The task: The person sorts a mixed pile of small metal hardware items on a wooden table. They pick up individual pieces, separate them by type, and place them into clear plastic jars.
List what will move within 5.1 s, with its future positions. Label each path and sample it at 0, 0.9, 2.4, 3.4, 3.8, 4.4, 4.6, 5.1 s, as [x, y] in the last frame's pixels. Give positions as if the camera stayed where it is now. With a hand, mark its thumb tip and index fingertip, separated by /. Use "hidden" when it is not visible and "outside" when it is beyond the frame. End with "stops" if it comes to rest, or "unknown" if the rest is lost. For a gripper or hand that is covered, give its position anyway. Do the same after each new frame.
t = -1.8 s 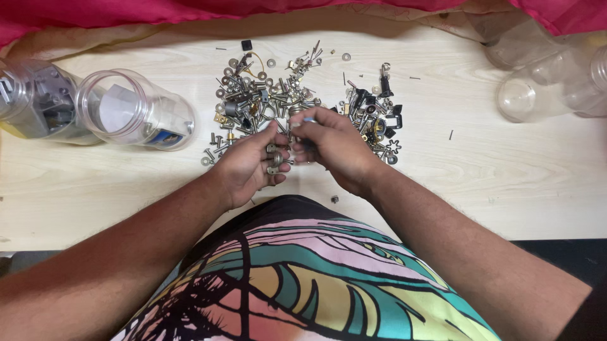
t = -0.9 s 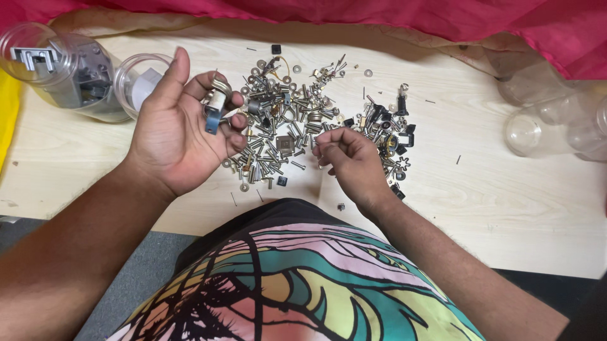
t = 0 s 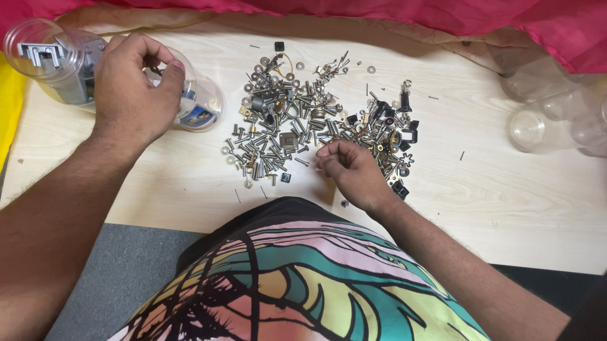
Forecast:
left hand: [179, 62]/[168, 60] [268, 168]/[268, 152] [262, 161]/[271, 135] [266, 150]/[274, 134] [273, 156]/[280, 139] [280, 151]/[279, 148] [280, 152]/[278, 147] [314, 160]/[312, 126]
right hand: [323, 158]/[317, 159] [293, 198]/[275, 164] [371, 161]/[404, 130] [363, 149]/[363, 143] [339, 166]/[357, 123] [346, 151]/[345, 147] [348, 144]/[349, 143] [332, 136]/[332, 152]

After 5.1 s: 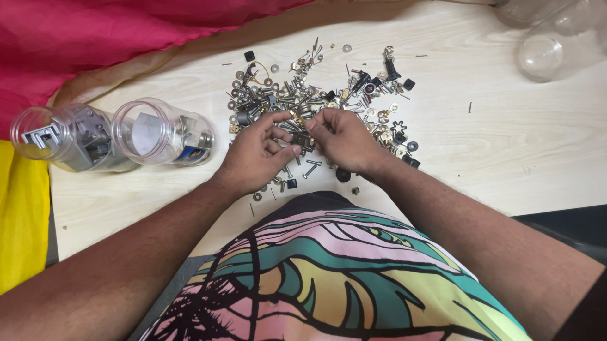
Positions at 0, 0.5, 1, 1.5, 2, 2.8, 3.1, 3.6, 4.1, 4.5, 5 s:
small dark metal block: hidden hidden hidden [291, 139] [254, 151] [100, 81] [148, 106] [136, 106] hidden hidden hidden
left hand: [296, 152]/[288, 118] [283, 139]/[291, 123] [252, 164]/[264, 147] [249, 148]/[260, 146] [244, 142]/[259, 144] [115, 72]/[115, 76] [160, 99]/[158, 98] [149, 99]/[145, 98] [170, 112]/[165, 102] [258, 165]/[260, 145] [247, 176]/[254, 152]
right hand: [307, 123]/[314, 138] [309, 136]/[310, 136] [341, 177]/[349, 172] [294, 154]/[287, 137] [252, 169]/[247, 142] [376, 163]/[387, 124] [378, 153]/[385, 125] [384, 140]/[382, 133] [359, 149]/[370, 110] [361, 148]/[365, 120] [364, 167]/[372, 133]

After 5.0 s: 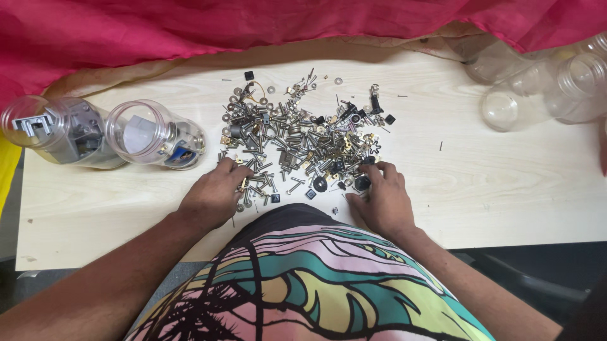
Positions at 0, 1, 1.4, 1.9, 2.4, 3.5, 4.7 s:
left hand: [241, 196]/[250, 173] [240, 195]/[251, 182] [252, 182]/[256, 171] [255, 181]/[259, 171] [262, 199]/[259, 172] [262, 206]/[263, 187] [255, 189]/[253, 165]
right hand: [353, 198]/[362, 168] [361, 171]/[359, 163] [351, 159]/[350, 156] [339, 153]/[348, 175] [338, 163]/[341, 169] [338, 163]/[345, 167] [357, 163]/[360, 162]

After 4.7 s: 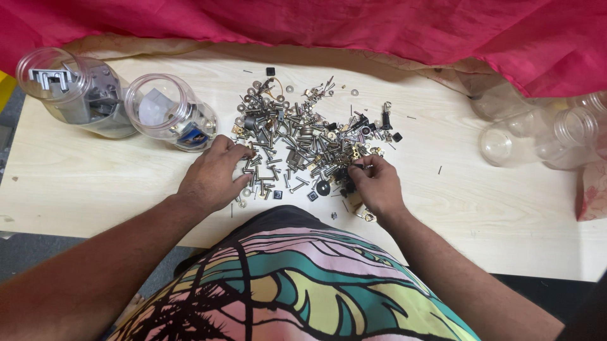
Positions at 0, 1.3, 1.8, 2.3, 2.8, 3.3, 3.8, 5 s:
black plastic ring: [323, 188] [323, 188] [323, 188] [323, 188] [317, 172] [311, 155] [297, 157] [266, 156]
left hand: [247, 179]/[248, 154] [233, 181]/[239, 174] [240, 179]/[241, 172] [246, 173]/[247, 151] [243, 181]/[250, 168] [270, 168]/[268, 159] [284, 153]/[295, 152] [270, 165]/[257, 171]
right hand: [351, 169]/[353, 168] [340, 186]/[342, 164] [346, 181]/[346, 172] [333, 166]/[337, 154] [326, 171]/[322, 167] [315, 143]/[309, 140] [301, 155]/[293, 150] [312, 181]/[313, 159]

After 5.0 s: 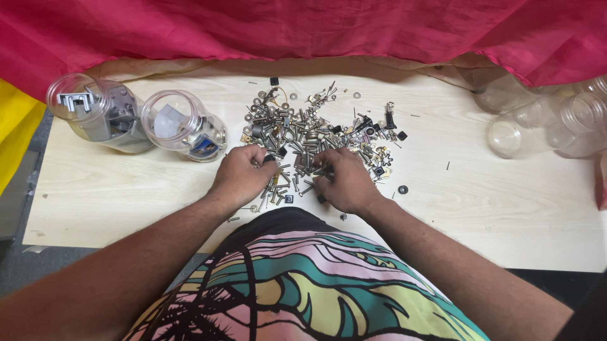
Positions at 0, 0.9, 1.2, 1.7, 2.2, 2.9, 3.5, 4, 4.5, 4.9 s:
black plastic ring: [269, 159] [136, 98] [151, 106] [128, 97] [78, 91] hidden hidden hidden hidden hidden
left hand: [274, 168]/[262, 174] [144, 107]/[129, 104] [153, 115]/[143, 112] [129, 109]/[114, 108] [82, 95]/[70, 93] [84, 94]/[78, 94] [234, 160]/[231, 141] [259, 199]/[269, 174] [258, 198]/[255, 188] [256, 193]/[258, 187]
right hand: [315, 181]/[316, 160] [343, 194]/[343, 165] [348, 191]/[340, 168] [345, 180]/[334, 170] [347, 183]/[334, 169] [341, 186]/[346, 154] [341, 184]/[345, 159] [337, 181]/[342, 176] [331, 201]/[318, 177] [331, 196]/[326, 172]

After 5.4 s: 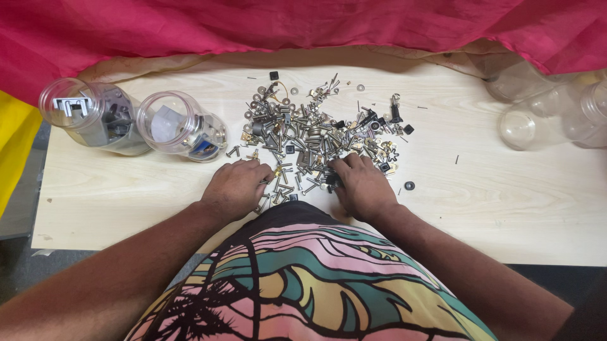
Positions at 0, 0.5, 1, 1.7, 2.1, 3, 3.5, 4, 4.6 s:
left hand: [262, 187]/[266, 179] [254, 181]/[270, 169] [254, 156]/[261, 151] [273, 189]/[276, 175] [270, 182]/[273, 174] [275, 186]/[285, 175] [266, 178]/[284, 171] [286, 172]/[293, 145] [286, 191]/[284, 185]
right hand: [340, 189]/[334, 166] [347, 174]/[344, 172] [345, 170]/[366, 151] [343, 175]/[333, 167] [344, 184]/[356, 163] [342, 186]/[345, 162] [351, 177]/[349, 170] [351, 174]/[352, 160] [343, 208]/[338, 183]

